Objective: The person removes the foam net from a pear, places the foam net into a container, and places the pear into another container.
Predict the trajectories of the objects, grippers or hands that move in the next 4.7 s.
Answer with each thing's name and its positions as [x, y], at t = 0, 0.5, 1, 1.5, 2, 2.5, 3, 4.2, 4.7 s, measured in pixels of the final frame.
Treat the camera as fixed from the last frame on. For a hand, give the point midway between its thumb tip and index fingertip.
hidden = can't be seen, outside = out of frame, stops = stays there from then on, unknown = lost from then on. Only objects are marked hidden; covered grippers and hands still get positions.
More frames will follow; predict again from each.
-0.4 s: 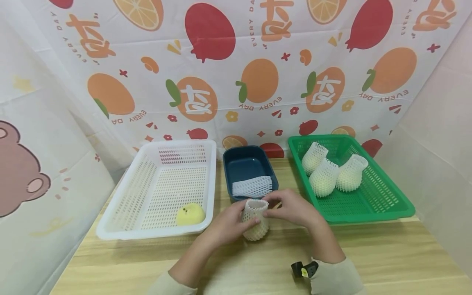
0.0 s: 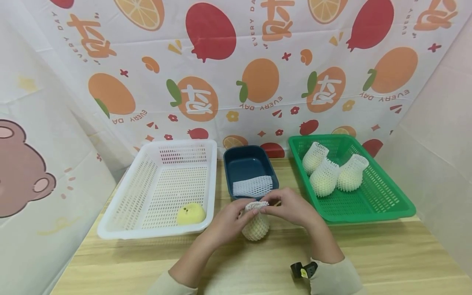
white foam net: [255, 220] [255, 220] [255, 220] [256, 220] [256, 219] [255, 219] [256, 216] [254, 211] [253, 203]
right hand: [247, 209] [247, 209] [247, 216] [248, 214] [249, 220] [243, 219] [245, 214] [241, 211] [241, 207]

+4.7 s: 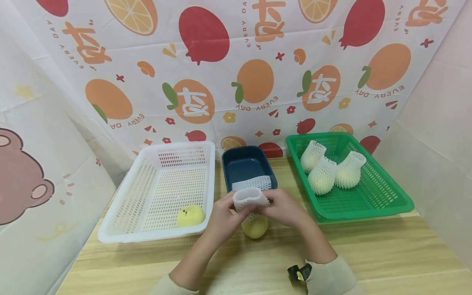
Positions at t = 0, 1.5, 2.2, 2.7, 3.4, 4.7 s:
white foam net: [251, 203] [243, 175] [250, 170] [252, 168] [245, 166] [243, 172]
left hand: [241, 203] [223, 168] [231, 176] [247, 215] [249, 224] [250, 226]
right hand: [239, 207] [239, 183] [254, 165] [255, 167] [245, 164] [239, 169]

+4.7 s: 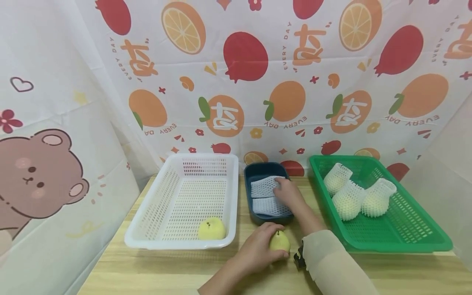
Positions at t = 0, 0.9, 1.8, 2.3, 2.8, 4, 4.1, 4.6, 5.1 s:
yellow pear: [279, 243] [279, 242] [279, 242] [279, 242] [277, 237] [261, 212] [259, 210] [249, 200] [230, 196]
left hand: [275, 243] [275, 243] [275, 243] [275, 242] [272, 234] [249, 203] [246, 201] [234, 190] [223, 188]
right hand: [262, 183] [265, 191] [261, 195] [260, 192] [262, 195] [250, 197] [247, 197] [235, 198] [216, 196]

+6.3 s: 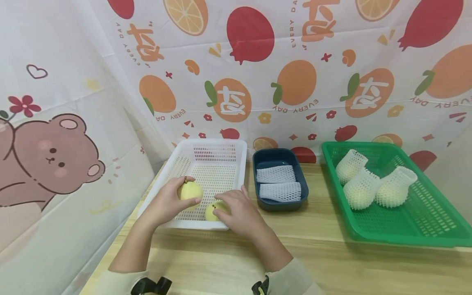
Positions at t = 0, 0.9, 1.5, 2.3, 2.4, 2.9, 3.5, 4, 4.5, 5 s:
yellow pear: [190, 193] [194, 210] [195, 211] [194, 211] stops
left hand: [184, 190] [186, 212] [188, 210] [189, 211] [189, 211] [193, 200] [254, 186] [321, 215] [342, 224] [341, 224]
right hand: [201, 205] [201, 210] [201, 210] [217, 199] [226, 198] [275, 197] [349, 173] [353, 176] [350, 180] [348, 180]

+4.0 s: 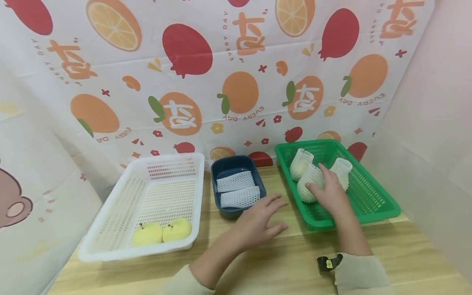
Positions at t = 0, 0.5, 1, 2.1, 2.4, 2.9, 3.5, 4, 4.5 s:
yellow pear: [308, 190] [308, 190] [306, 188] [306, 189] [304, 189] [307, 194] [304, 181] [293, 184] [262, 203]
white foam net: [310, 184] [309, 184] [308, 183] [307, 184] [306, 185] [308, 190] [307, 175] [297, 177] [264, 197]
left hand: [276, 215] [296, 220] [296, 220] [295, 221] [294, 220] [294, 221] [289, 209] [272, 188] [263, 202]
right hand: [302, 173] [300, 177] [299, 177] [300, 180] [295, 181] [297, 181] [305, 166] [291, 169] [251, 197]

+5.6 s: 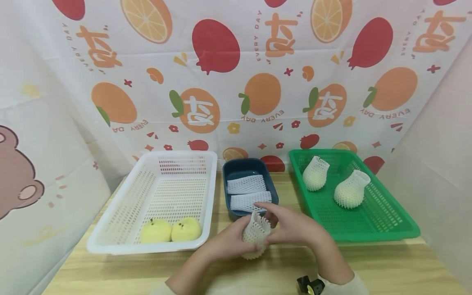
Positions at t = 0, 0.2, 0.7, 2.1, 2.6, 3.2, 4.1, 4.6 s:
left hand: [251, 236] [253, 229] [250, 230] [244, 233] [243, 230] [247, 229] [246, 229] [243, 222]

